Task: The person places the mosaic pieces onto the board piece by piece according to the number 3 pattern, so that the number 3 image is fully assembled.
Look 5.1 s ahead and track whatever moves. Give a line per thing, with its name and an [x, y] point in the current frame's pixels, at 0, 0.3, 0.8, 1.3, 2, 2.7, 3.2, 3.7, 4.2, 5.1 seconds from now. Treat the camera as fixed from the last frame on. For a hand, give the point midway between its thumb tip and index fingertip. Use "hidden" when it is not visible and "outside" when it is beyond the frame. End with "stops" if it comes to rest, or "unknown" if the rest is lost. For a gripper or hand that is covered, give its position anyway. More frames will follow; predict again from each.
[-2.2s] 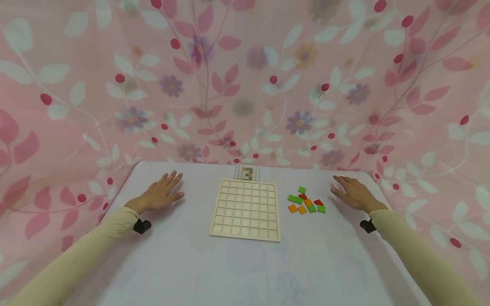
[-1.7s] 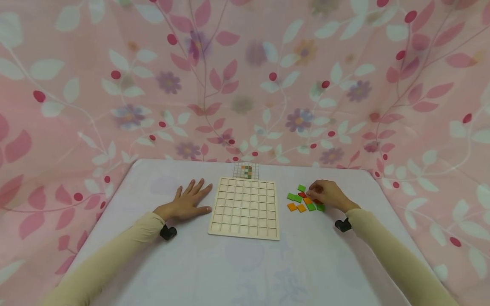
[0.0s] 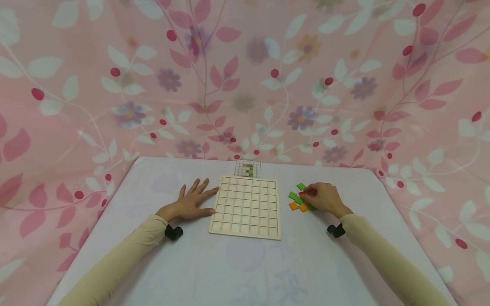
red quarter-circle mosaic tile: [302, 195] [302, 194] [302, 192] [298, 185] [269, 186] [255, 190] stops
right hand: [303, 196] [301, 196] [302, 194] [298, 187] [269, 188] [255, 191] [255, 190] [255, 191] [255, 190] [270, 185]

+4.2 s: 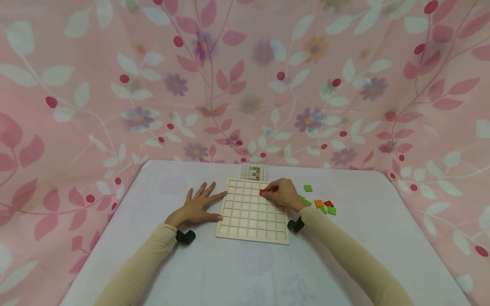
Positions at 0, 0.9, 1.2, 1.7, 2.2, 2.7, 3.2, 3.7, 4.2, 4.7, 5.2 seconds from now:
green square mosaic tile: [302, 199] [302, 199] [302, 199] [302, 199] [299, 199] [299, 199] [297, 196] [291, 194] [279, 190] [265, 189] [259, 189]
right hand: [262, 194] [277, 188] [292, 190] [302, 201] [299, 200] [299, 201] [299, 198] [293, 195] [281, 192] [267, 190] [259, 190]

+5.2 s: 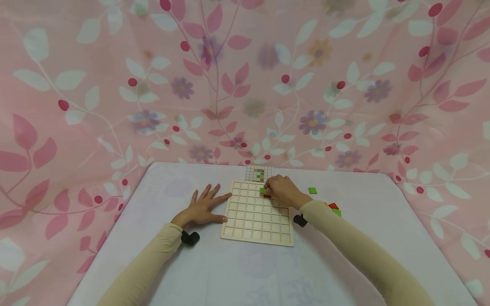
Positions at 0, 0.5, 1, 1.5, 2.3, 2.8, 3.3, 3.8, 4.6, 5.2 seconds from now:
right hand: [264, 192] [261, 195] [259, 196] [259, 195] [259, 195] [258, 196] [258, 195] [261, 191] [298, 196] [305, 213]

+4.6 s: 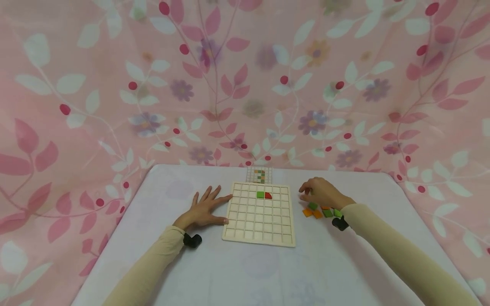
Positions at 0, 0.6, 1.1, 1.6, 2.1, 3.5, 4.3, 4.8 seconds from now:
orange square mosaic tile: [308, 212] [308, 212] [307, 211] [303, 210] [301, 209] [276, 192] [253, 193] [252, 194]
right hand: [299, 196] [307, 213] [309, 212] [305, 211] [304, 211] [279, 194] [256, 193] [252, 195]

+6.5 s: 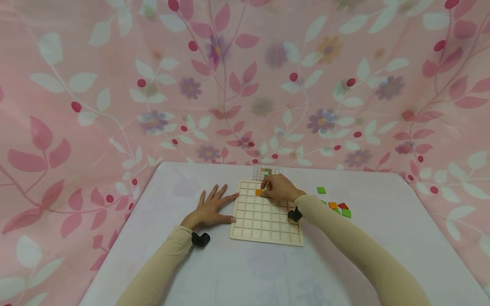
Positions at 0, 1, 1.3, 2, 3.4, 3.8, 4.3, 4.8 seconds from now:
green square mosaic tile: [323, 202] [323, 202] [323, 202] [323, 202] [314, 204] [311, 203] [303, 197] [286, 195]
right hand: [260, 193] [290, 184] [303, 188] [323, 205] [316, 208] [315, 204] [307, 197] [289, 195]

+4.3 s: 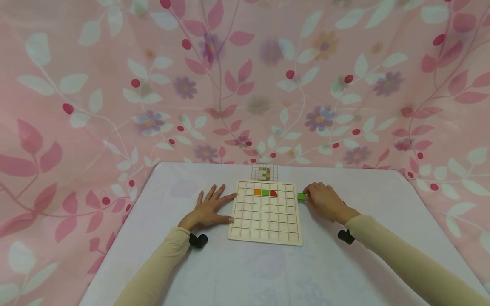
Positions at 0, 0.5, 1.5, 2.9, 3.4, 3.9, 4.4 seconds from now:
green square mosaic tile: [302, 196] [284, 195] [273, 199] stops
right hand: [305, 196] [288, 194] [276, 199] stops

